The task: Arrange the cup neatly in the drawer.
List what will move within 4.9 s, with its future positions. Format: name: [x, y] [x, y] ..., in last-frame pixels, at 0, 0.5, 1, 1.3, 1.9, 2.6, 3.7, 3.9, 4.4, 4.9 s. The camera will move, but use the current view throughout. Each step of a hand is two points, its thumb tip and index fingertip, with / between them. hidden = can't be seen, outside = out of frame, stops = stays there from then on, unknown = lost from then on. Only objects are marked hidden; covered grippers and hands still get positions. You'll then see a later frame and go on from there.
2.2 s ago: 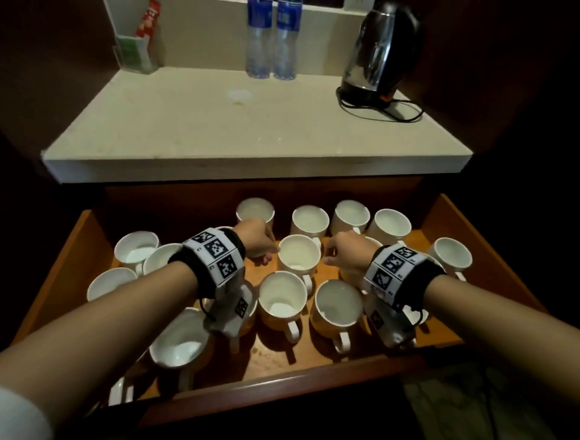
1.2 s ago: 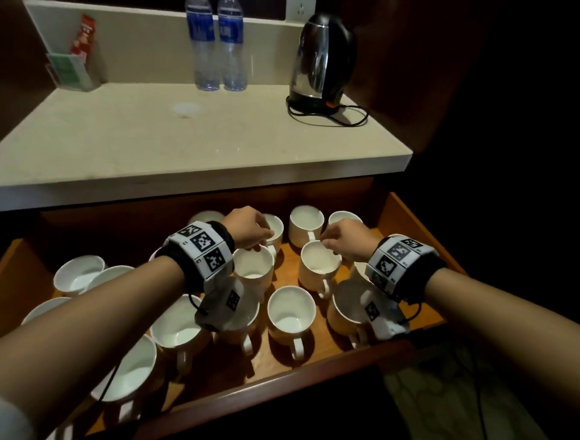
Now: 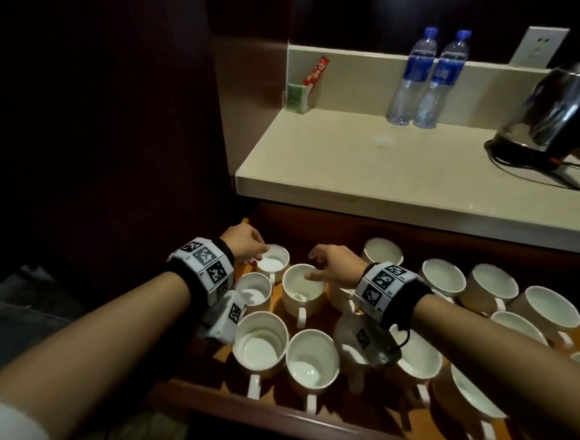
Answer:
white mug: [303, 289] [305, 291] [311, 266] [315, 261] [316, 259] [315, 259] [278, 232] [279, 230] [279, 229] [269, 230]
small white cup: [272, 262] [270, 259] [275, 261] [276, 261] [285, 280] [289, 297] stops
left hand: [268, 245]/[264, 249] [282, 241]/[280, 246] [283, 246]/[277, 240] [273, 249]/[279, 246] [279, 264]/[291, 264] [282, 258]/[288, 256] [275, 245]/[282, 249] [270, 252]/[287, 245] [281, 251]/[290, 250] [271, 258]/[277, 258]
right hand: [302, 274]/[308, 256] [319, 269]/[317, 273] [325, 247]/[323, 249] [329, 241]/[326, 243] [331, 242]/[331, 244] [331, 253]/[333, 253] [294, 245]/[284, 242] [290, 245]/[281, 240] [322, 240]/[316, 241] [330, 248]/[325, 249]

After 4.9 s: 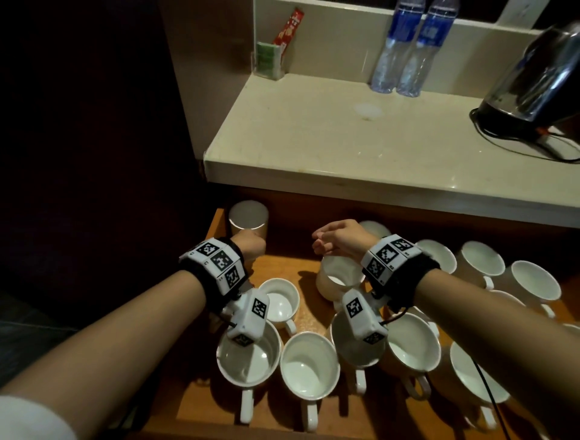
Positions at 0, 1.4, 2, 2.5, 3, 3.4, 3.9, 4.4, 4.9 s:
white mug: [338, 277] [337, 270] [302, 236] [290, 223] stops
white mug: [373, 230] [373, 230] [373, 230] [373, 230] [373, 230] [371, 244] [365, 239] [335, 229] [325, 229]
left hand: [254, 253]/[261, 252] [317, 258]/[322, 264] [287, 236]/[291, 236] [278, 241]/[286, 239] [289, 238]/[294, 240] [335, 245]/[335, 249] [347, 250]/[338, 237] [314, 247]/[306, 240] [273, 248]/[273, 252]
right hand: [320, 237]/[314, 240] [362, 273]/[358, 277] [325, 244]/[319, 239] [306, 235]/[307, 229] [316, 240]/[310, 232] [397, 241]/[387, 237] [379, 246]/[383, 236] [347, 236]/[359, 227] [335, 235]/[353, 225]

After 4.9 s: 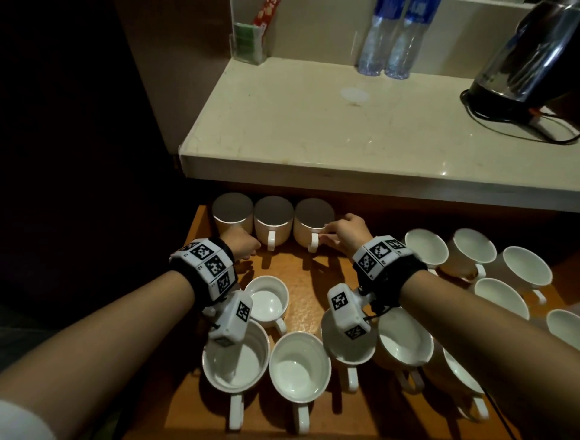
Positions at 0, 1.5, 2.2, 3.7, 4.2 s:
white mug: [314, 222] [328, 220] stops
white mug: [399, 280] [399, 280] [401, 288] [370, 254] [367, 241]
white mug: [425, 249] hidden [435, 251] [425, 251] [413, 244]
left hand: [260, 244]/[260, 249] [377, 253]/[371, 247] [404, 267]/[393, 265] [365, 262]/[357, 267] [362, 257]/[366, 257]
right hand: [324, 228]/[343, 217] [423, 245]/[419, 245] [436, 255]/[449, 261] [427, 262]/[427, 248] [410, 255]/[414, 239]

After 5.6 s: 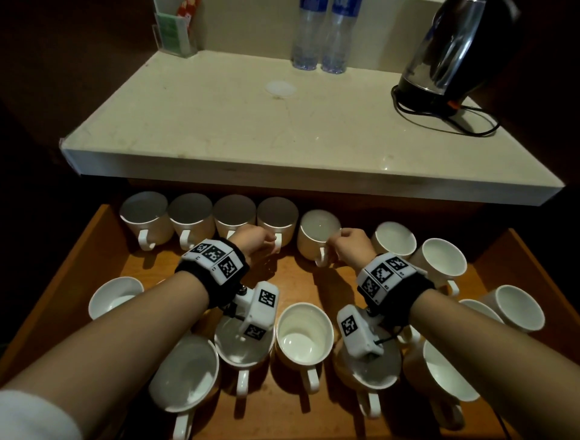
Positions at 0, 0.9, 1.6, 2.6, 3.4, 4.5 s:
white mug: [319, 234] [317, 226] stops
white mug: [394, 239] [394, 239] [394, 239] [394, 239] [380, 233] [364, 225]
left hand: [273, 239]/[277, 239] [267, 244]/[275, 253] [306, 227]/[313, 233] [375, 244]/[372, 244] [369, 246]/[363, 238] [370, 242]/[358, 232]
right hand: [330, 243]/[326, 248] [322, 237]/[342, 227] [378, 239]/[379, 233] [413, 253]/[410, 251] [390, 245]/[386, 244] [376, 240]/[374, 232]

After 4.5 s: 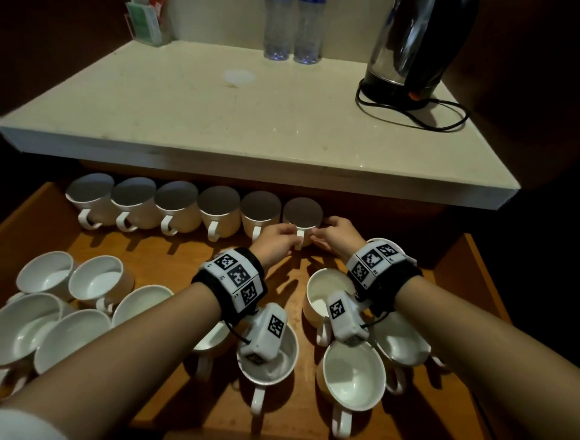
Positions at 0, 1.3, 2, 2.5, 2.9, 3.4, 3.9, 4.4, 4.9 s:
white mug: [385, 247] [385, 247] [372, 254] [353, 233] [348, 227] [342, 223] stops
white mug: [326, 294] [326, 294] [326, 294] [326, 294] [326, 294] [326, 294] [326, 294] [330, 298] [347, 281]
left hand: [301, 236]/[297, 226] [361, 240]/[363, 244] [357, 243]/[361, 246] [344, 238]/[341, 231] [343, 234]/[341, 230] [331, 234]/[330, 227] [315, 258]/[314, 262] [303, 284]/[317, 282] [321, 264]/[333, 268]
right hand: [313, 235]/[317, 227] [432, 254]/[420, 254] [404, 258]/[394, 255] [374, 240]/[372, 236] [369, 239]/[367, 235] [364, 237]/[364, 224] [356, 248]/[356, 244] [357, 268]/[348, 276] [384, 260]/[371, 262]

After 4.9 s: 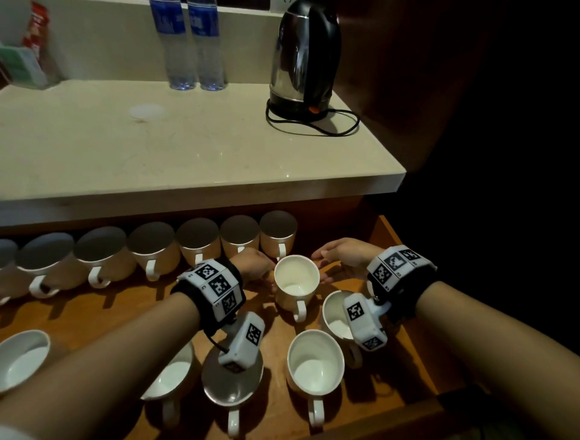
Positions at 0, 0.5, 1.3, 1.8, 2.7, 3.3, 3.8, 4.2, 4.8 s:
white mug: [296, 282] [310, 267] [322, 243] [318, 233] [318, 229] stops
left hand: [268, 274]/[279, 274] [285, 275]/[295, 271] [311, 263]/[320, 255] [301, 256]/[306, 239] [303, 257]/[313, 244] [294, 249]/[291, 238] [286, 251]/[287, 241] [297, 255]/[302, 254] [332, 310]/[324, 304]
right hand: [322, 254]/[312, 260] [345, 260]/[332, 262] [348, 252]/[339, 244] [342, 244]/[334, 238] [338, 240]/[333, 231] [331, 243]/[323, 242] [324, 245]/[319, 248] [330, 247]/[330, 250] [346, 296]/[351, 291]

